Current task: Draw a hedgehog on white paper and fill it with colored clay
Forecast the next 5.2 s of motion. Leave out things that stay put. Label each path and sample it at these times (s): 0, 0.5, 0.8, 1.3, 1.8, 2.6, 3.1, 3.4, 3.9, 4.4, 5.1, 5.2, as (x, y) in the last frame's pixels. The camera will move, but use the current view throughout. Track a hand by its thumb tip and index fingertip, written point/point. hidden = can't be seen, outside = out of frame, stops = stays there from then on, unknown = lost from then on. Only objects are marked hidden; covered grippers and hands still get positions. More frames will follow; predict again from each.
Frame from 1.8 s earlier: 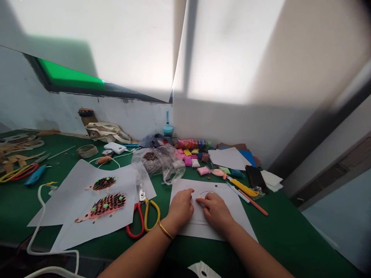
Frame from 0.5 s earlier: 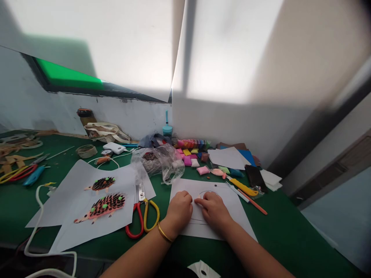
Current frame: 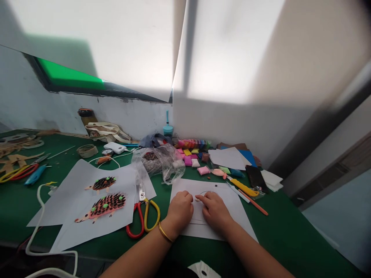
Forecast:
left hand: (188, 203)/(192, 204) (189, 203)/(193, 202) (189, 203)/(193, 202) (191, 206)/(198, 202) (193, 205)/(200, 198) (192, 204)/(198, 198) (190, 204)/(195, 203) (190, 204)/(196, 202) (193, 203)/(198, 198) (190, 203)/(197, 196) (194, 204)/(198, 198) (196, 204)/(200, 200)
right hand: (206, 206)/(196, 197) (206, 206)/(195, 197) (206, 207)/(195, 197) (207, 203)/(199, 196) (207, 204)/(198, 195) (208, 204)/(199, 199) (205, 207)/(197, 204) (206, 208)/(196, 202) (209, 203)/(201, 196) (209, 195)/(204, 190) (209, 168)/(209, 167) (204, 168)/(203, 165)

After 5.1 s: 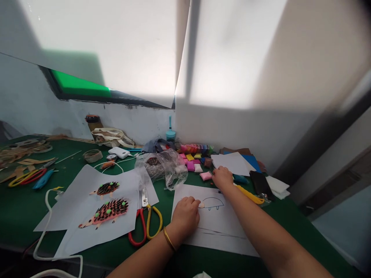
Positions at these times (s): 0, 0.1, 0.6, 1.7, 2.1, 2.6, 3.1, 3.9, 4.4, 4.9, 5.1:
magenta clay packet: (190, 166) (190, 166) (186, 165) (219, 198) (218, 213) (217, 227) (217, 224) (216, 218) (213, 214) (216, 216) (216, 217)
left hand: (197, 211)/(202, 205) (200, 211)/(203, 207) (199, 203)/(200, 199) (207, 196)/(208, 202) (210, 211)/(209, 217) (215, 227)/(213, 232) (216, 225)/(216, 233) (216, 225)/(215, 231) (217, 229)/(217, 233) (215, 223)/(215, 232) (216, 224)/(215, 231)
right hand: (213, 173)/(212, 173) (207, 173)/(206, 170) (190, 172)/(188, 159) (220, 200)/(220, 192) (222, 210)/(218, 204) (215, 237)/(215, 223) (217, 235)/(218, 233) (218, 233)/(217, 231) (221, 232)/(217, 232) (219, 226)/(220, 234) (219, 225)/(220, 234)

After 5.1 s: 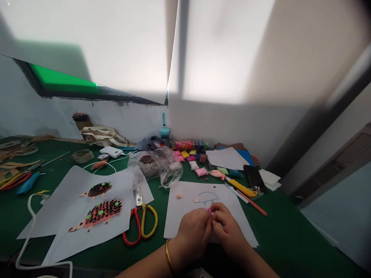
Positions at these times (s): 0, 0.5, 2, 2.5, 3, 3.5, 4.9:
left hand: (210, 219)/(210, 226) (211, 221)/(210, 227) (211, 217)/(210, 225) (210, 213)/(210, 227) (210, 216)/(210, 226) (213, 214)/(212, 225) (209, 210)/(206, 214)
right hand: (213, 220)/(214, 228) (213, 221)/(213, 229) (213, 218)/(215, 228) (211, 217)/(215, 227) (210, 218)/(211, 229) (214, 220)/(215, 228) (211, 220)/(207, 209)

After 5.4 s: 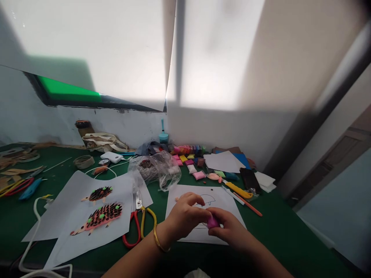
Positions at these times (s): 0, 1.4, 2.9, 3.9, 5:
magenta clay packet: (213, 222) (214, 183) stops
left hand: (209, 219)/(211, 218) (190, 189)/(190, 193) (191, 199)/(192, 201) (189, 204)/(194, 204) (189, 206)/(193, 207)
right hand: (210, 233)/(201, 218) (219, 187)/(214, 178) (221, 198)/(216, 196) stops

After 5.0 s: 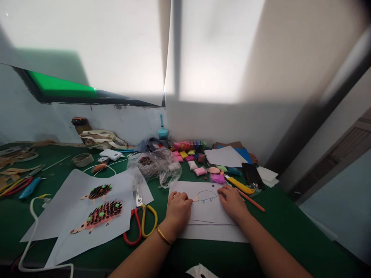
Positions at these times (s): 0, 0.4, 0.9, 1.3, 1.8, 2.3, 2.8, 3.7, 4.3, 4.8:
left hand: (189, 202)/(193, 203) (190, 203)/(197, 199) (191, 202)/(197, 199) (192, 200)/(198, 197) (194, 204)/(200, 203) (193, 203)/(200, 197) (192, 203)/(199, 200) (200, 201)/(202, 198) (200, 202)/(201, 204) (194, 198)/(196, 202)
right hand: (222, 194)/(217, 193) (222, 194)/(217, 193) (222, 194)/(217, 192) (222, 195)/(217, 193) (222, 195)/(217, 193) (222, 195)/(217, 193) (221, 193)/(217, 193) (200, 197)/(198, 202) (200, 201)/(198, 205) (203, 201)/(203, 205)

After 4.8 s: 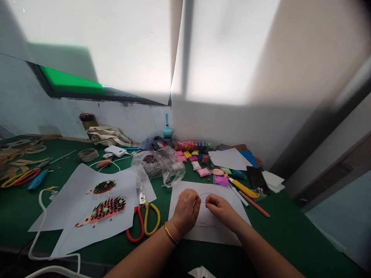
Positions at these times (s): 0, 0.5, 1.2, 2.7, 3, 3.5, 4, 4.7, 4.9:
left hand: (198, 199)/(200, 203) (193, 192)/(195, 195) (192, 191)/(190, 195) (199, 198)/(200, 200) (199, 198)/(200, 199) (198, 198)/(198, 200) (197, 207)/(195, 194) stops
right hand: (207, 202)/(207, 206) (223, 187)/(219, 185) (225, 192)/(221, 186) (223, 194)/(220, 192) (223, 194)/(220, 192) (224, 194)/(220, 192) (203, 199)/(200, 198) (206, 198)/(202, 199) (206, 201)/(201, 200)

